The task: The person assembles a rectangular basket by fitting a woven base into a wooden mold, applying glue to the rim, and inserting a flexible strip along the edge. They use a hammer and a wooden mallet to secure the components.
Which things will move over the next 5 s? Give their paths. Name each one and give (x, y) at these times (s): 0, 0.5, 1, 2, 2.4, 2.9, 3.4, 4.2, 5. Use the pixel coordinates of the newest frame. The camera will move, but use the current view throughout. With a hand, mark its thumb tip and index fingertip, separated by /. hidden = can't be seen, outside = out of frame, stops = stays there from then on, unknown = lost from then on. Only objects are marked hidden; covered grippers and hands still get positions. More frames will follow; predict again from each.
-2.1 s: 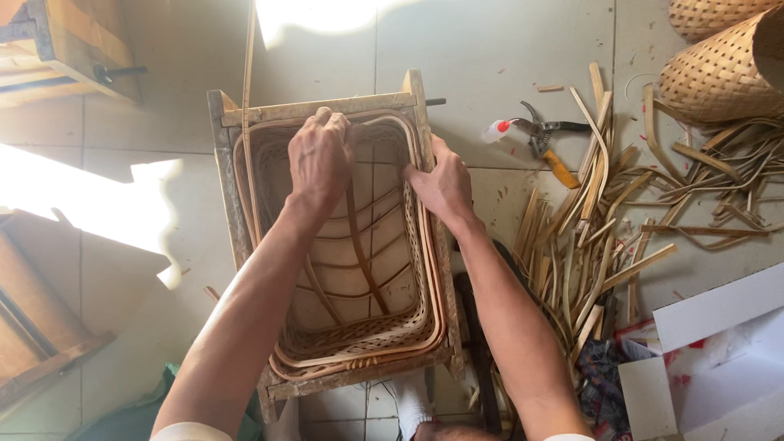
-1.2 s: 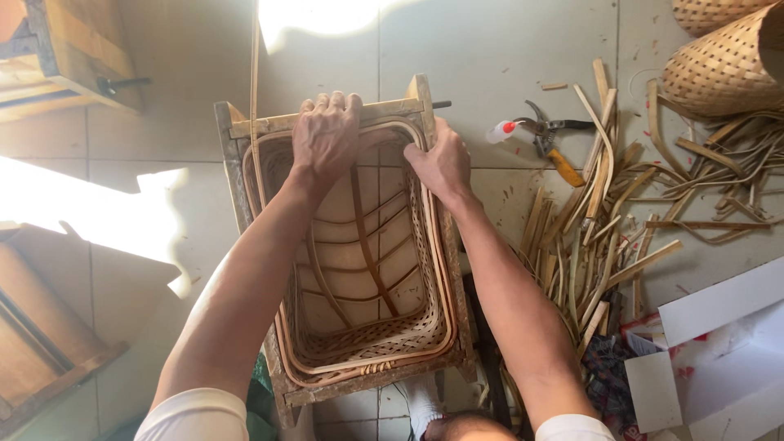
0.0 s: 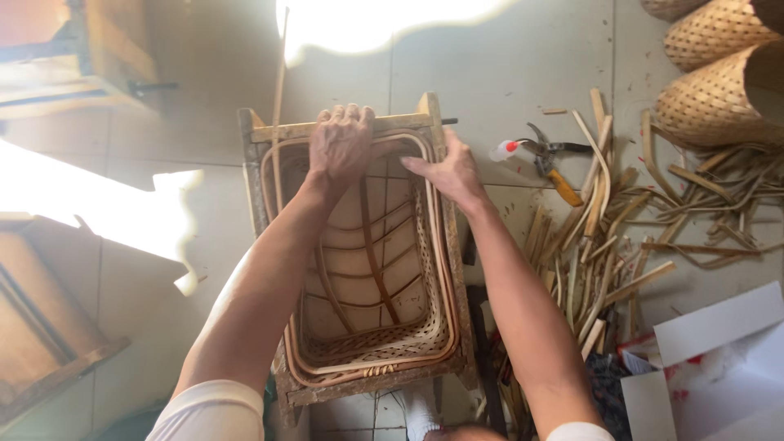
long thin flexible rim strip: (278, 190) (279, 187) (277, 109) (265, 166) (260, 180) (261, 180) (261, 179) (254, 170) (280, 321)
short bent bamboo strip: (601, 160) (601, 160) (601, 160) (767, 262) (452, 236) (434, 242) (419, 243) (399, 267) (393, 252)
left hand: (402, 146)/(362, 117) (402, 148)/(366, 115) (394, 140)/(370, 110) (393, 137)/(364, 111) (380, 138)/(355, 110) (380, 135)/(356, 114) (374, 136)/(354, 111) (370, 142)/(342, 92) (264, 201)/(237, 148)
right hand: (404, 155)/(440, 122) (407, 166)/(462, 128) (413, 146)/(421, 141) outside (441, 106)/(438, 73) (408, 136)/(408, 113) (383, 145)/(392, 128) (378, 200)/(391, 189) (301, 385)/(306, 374)

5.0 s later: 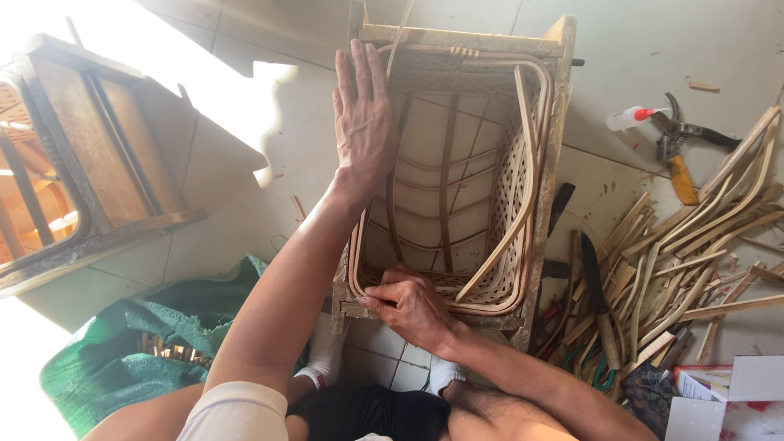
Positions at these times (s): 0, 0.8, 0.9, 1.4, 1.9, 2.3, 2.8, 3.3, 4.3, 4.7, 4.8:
long thin flexible rim strip: (359, 239) (362, 226) (362, 217) (366, 213) (366, 197) (363, 199) (361, 209) (362, 207) (365, 181) stops
left hand: (372, 116)/(365, 50) (371, 114)/(359, 47) (369, 109)/(360, 39) (397, 87)/(337, 35) (376, 91)/(353, 78) (371, 90)/(348, 74) (372, 96)/(347, 77) (372, 101)/(342, 64) (369, 94)/(351, 72) (372, 91)/(352, 67) (371, 88)/(348, 67)
right hand: (364, 305)/(368, 297) (429, 45)/outside (426, 11)/outside (432, 56)/(442, 57) (419, 53)/(429, 33) (401, 38)/(393, 26) (360, 306)/(372, 288) (383, 307)/(374, 273) (482, 50)/(485, 45) (489, 37)/(488, 39) (491, 38)/(488, 39)

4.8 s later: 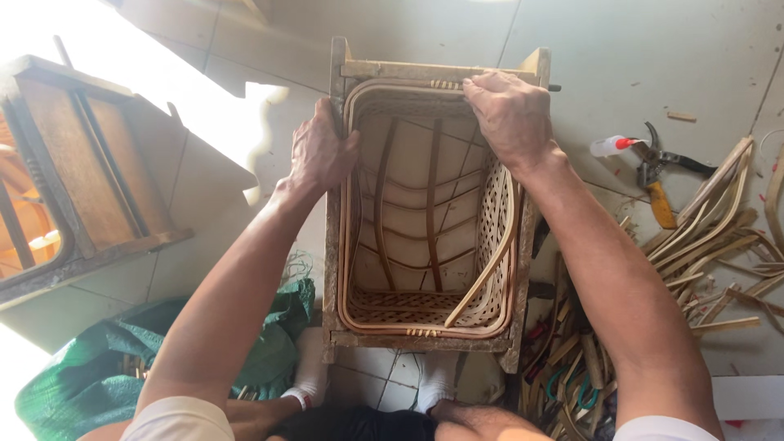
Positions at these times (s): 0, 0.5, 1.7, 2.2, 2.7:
left hand: (354, 133)/(331, 112) (348, 133)/(325, 114) (419, 99)/(432, 85) (413, 108)/(430, 94) (415, 108)/(429, 97)
right hand: (468, 90)/(465, 90) (471, 95)/(478, 93) (469, 95)/(474, 99) (493, 112)/(501, 98) (614, 209)/(664, 159)

